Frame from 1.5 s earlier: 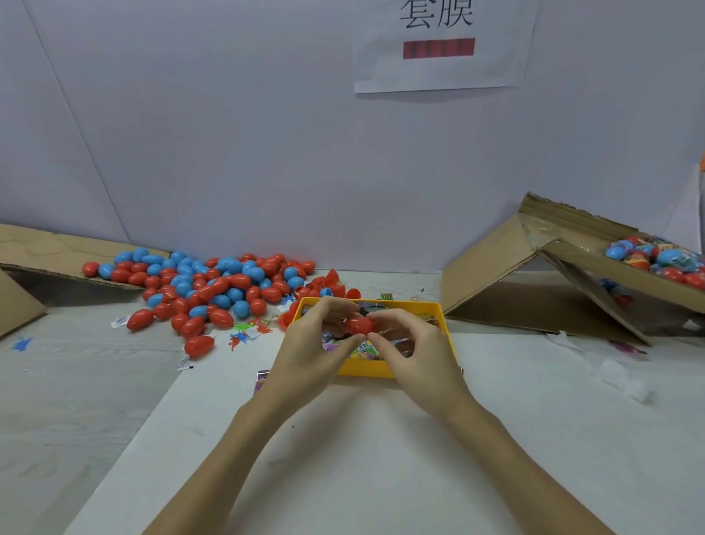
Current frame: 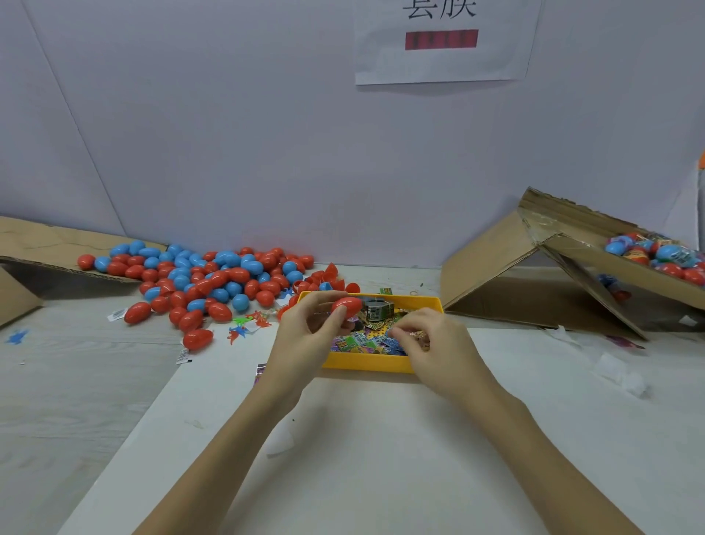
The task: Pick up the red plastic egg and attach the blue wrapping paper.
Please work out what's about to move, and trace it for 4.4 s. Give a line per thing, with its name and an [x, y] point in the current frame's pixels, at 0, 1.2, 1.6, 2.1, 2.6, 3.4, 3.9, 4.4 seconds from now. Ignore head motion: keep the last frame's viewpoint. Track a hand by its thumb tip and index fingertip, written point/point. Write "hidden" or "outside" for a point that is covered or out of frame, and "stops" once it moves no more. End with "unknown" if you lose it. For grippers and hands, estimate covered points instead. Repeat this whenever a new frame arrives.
red plastic egg: [347, 307] [348, 318] [350, 324] [346, 323] [348, 320] [355, 323] [362, 319] [374, 329]
blue wrapping sleeve: hidden [391, 328] [374, 317] [374, 318] [378, 321] [384, 314] [402, 320] [396, 329]
left hand: [346, 304]/[349, 291] [352, 314]/[365, 314] [375, 313]/[376, 321] [367, 320]/[368, 318] [370, 314]/[370, 313] [377, 319]/[378, 324] [373, 320]/[374, 317] [380, 335]/[373, 315]
right hand: [395, 327]/[388, 330] [392, 322]/[395, 320] [378, 327]/[376, 312] [375, 324]/[373, 306] [380, 323]/[379, 322] [387, 308]/[383, 304] [401, 306]/[397, 320] [396, 308]/[385, 329]

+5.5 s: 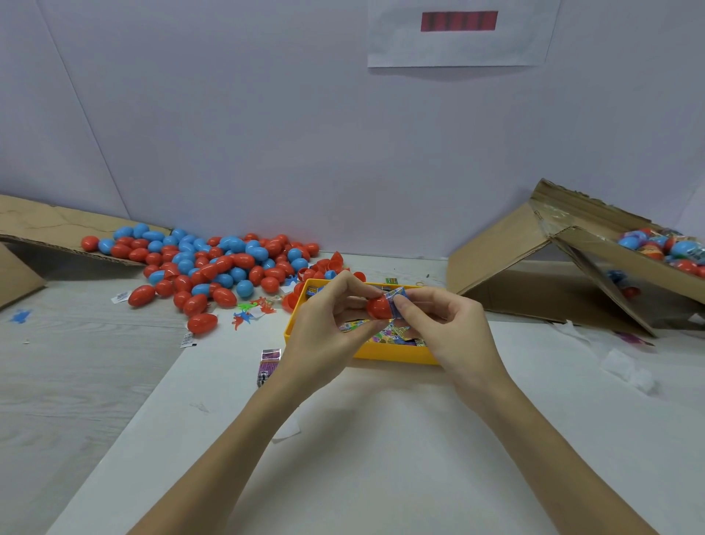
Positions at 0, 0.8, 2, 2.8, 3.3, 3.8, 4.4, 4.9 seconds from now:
red plastic egg: [380, 308] [382, 307] [383, 294] [389, 299] [386, 304] [390, 314] [390, 319] [377, 309]
blue wrapping sleeve: [395, 300] [396, 300] [394, 304] [394, 307] [394, 301] [396, 309] [398, 319] [387, 303]
left hand: [388, 322]/[376, 296] [388, 320]/[380, 293] [385, 305]/[390, 269] [382, 303]/[392, 274] [384, 318]/[393, 284] [379, 325]/[391, 298] [381, 333]/[396, 304] [376, 315]/[385, 285]
right hand: [399, 297]/[398, 293] [403, 294]/[398, 291] [394, 290]/[377, 296] [394, 287]/[371, 299] [383, 299]/[371, 311] [383, 312]/[374, 311] [378, 319]/[386, 299] [384, 310]/[383, 294]

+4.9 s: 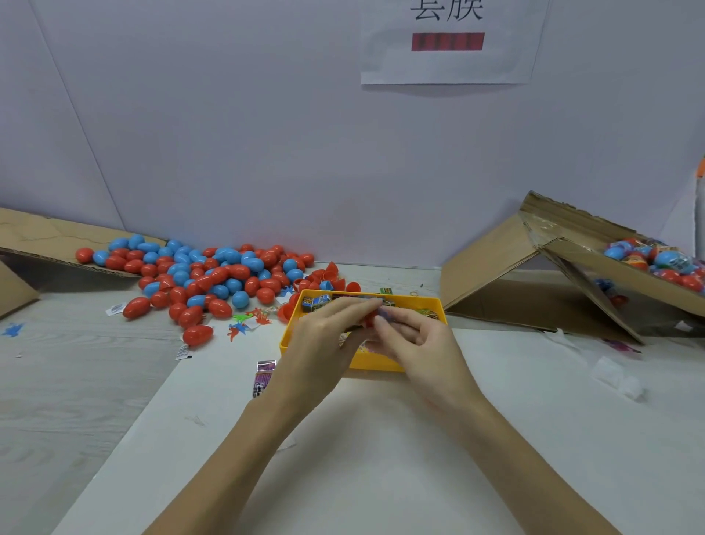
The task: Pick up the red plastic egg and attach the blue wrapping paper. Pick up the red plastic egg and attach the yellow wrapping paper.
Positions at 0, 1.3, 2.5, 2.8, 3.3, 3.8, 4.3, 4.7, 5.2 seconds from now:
red plastic egg: [371, 320] [392, 300] hidden hidden hidden hidden hidden hidden hidden
blue wrapping sleeve: [381, 314] [398, 300] hidden hidden hidden hidden hidden hidden hidden
red plastic egg: hidden hidden hidden [305, 302] [361, 311] [377, 316] [378, 316] [359, 305] [355, 307]
left hand: [370, 326]/[379, 297] [348, 305]/[360, 293] [274, 287]/[271, 293] [330, 298]/[325, 307] [369, 323]/[354, 302] [377, 319]/[376, 302] [373, 320]/[372, 305] [358, 306]/[356, 296] [357, 307]/[354, 299]
right hand: [379, 321]/[377, 305] [401, 308]/[395, 302] [424, 299]/[402, 301] [421, 299]/[400, 302] [389, 319]/[380, 291] [394, 309]/[384, 303] [399, 302]/[386, 311] [400, 316]/[390, 318] [409, 331]/[395, 320]

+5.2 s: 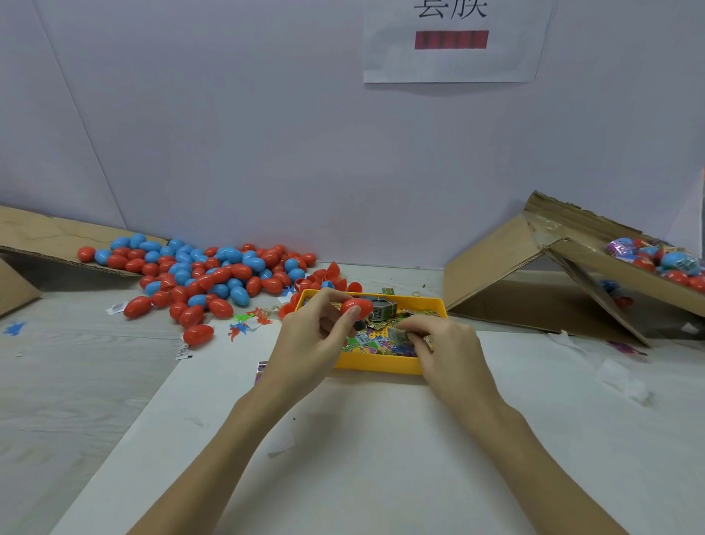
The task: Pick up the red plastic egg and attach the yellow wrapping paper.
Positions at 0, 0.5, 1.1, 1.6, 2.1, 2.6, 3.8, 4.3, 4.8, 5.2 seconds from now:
red plastic egg: [357, 308] [361, 314] [362, 316] [368, 313] [355, 321] [348, 319] [366, 318] [374, 321] stops
yellow wrapping sleeve: hidden hidden [420, 331] [406, 324] [384, 318] [383, 315] [401, 328] [393, 323] [390, 305] [387, 303]
left hand: [359, 308]/[355, 299] [363, 314]/[359, 304] [365, 316]/[360, 304] [368, 312]/[368, 305] [374, 309]/[378, 313] [373, 307]/[369, 308] [366, 320]/[378, 302] [381, 328]/[378, 312] [377, 320]/[378, 309] [375, 316]/[378, 305]
right hand: [411, 332]/[397, 320] [401, 323]/[412, 327] [407, 328]/[411, 304] [412, 321]/[408, 307] [395, 318]/[394, 315] [383, 319]/[386, 313] [399, 315]/[397, 325] [401, 308]/[392, 320] [393, 314]/[398, 298] [393, 315]/[396, 296]

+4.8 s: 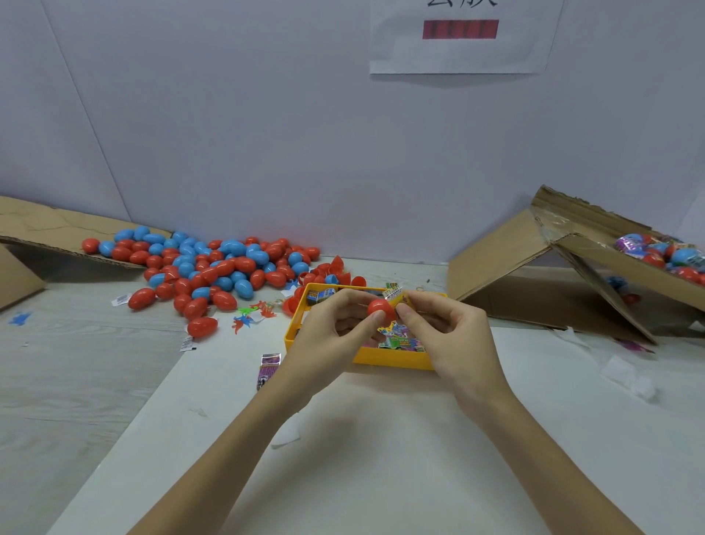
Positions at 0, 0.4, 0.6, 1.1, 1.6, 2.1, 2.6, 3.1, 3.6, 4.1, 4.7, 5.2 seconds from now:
yellow wrapping sleeve: [395, 299] [392, 296] [391, 296] [390, 297] [392, 305] [395, 312] [393, 311] [393, 313] [393, 313] [392, 310] [392, 305] [388, 302]
left hand: [382, 313]/[383, 303] [380, 310]/[383, 298] [379, 308]/[382, 298] [379, 308]/[378, 291] [385, 322]/[377, 282] [387, 311]/[390, 274] [378, 308]/[387, 281] [378, 310]/[388, 283] [382, 310]/[394, 290] [374, 299]/[386, 284] [387, 316]/[388, 289] [379, 314]/[384, 286]
right hand: [399, 308]/[403, 292] [399, 309]/[401, 290] [399, 308]/[401, 289] [394, 310]/[397, 290] [398, 302]/[387, 297] [396, 299]/[378, 299] [396, 298]/[374, 300] [395, 300]/[371, 307] [397, 298]/[378, 305] [386, 315]/[384, 293] [400, 304]/[389, 304] [394, 305]/[382, 301]

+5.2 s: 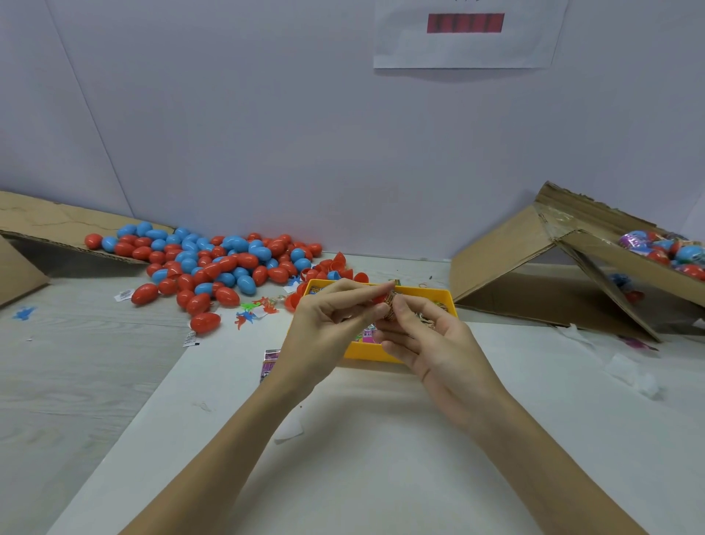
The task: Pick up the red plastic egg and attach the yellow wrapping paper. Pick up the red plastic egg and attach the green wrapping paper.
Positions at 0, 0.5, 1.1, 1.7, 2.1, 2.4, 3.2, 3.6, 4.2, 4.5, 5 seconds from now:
red plastic egg: [383, 300] [385, 302] [381, 305] [392, 307] [395, 314] [394, 314] [389, 308] [514, 211] hidden hidden hidden
yellow wrapping sleeve: [391, 298] [389, 300] [389, 304] [398, 307] [402, 314] [400, 314] [393, 307] hidden hidden hidden hidden
red plastic egg: [205, 322] [205, 322] [205, 322] [205, 322] [205, 322] [205, 322] [205, 322] [205, 322] [205, 322] [236, 310] [288, 290]
left hand: [382, 310]/[387, 282] [387, 310]/[385, 284] [384, 317]/[384, 290] [389, 323]/[384, 296] [389, 331]/[389, 301] [389, 332]/[386, 304] [386, 319]/[387, 292] [353, 289]/[359, 288] [334, 298]/[343, 294] [242, 313]/[231, 295] [295, 292]/[287, 272]
right hand: [397, 301]/[386, 297] [398, 304]/[396, 283] [380, 314]/[389, 288] [382, 314]/[398, 293] [387, 317]/[401, 304] [385, 319]/[402, 307] [395, 308]/[392, 301] [513, 219]/[489, 211] [440, 288]/[415, 296] [432, 292]/[411, 302] [428, 297]/[411, 301]

